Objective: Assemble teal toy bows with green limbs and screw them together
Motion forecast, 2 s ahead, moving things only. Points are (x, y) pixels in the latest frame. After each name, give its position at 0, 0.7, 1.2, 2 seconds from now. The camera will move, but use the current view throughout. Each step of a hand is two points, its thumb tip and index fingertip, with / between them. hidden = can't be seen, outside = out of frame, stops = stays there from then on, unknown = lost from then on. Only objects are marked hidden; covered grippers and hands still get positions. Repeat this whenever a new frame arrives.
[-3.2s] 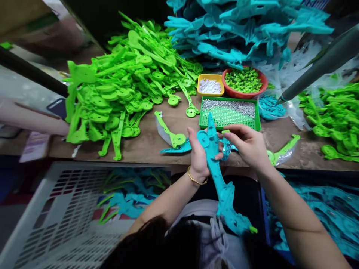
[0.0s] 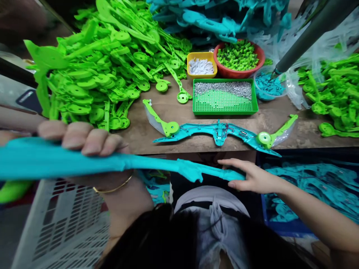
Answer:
teal bow cover shell: (188, 169) (227, 122) (223, 129) (218, 136)
right hand: (231, 183)/(220, 161) (260, 136)/(254, 120) (258, 139)/(252, 123) (255, 146)/(249, 129)

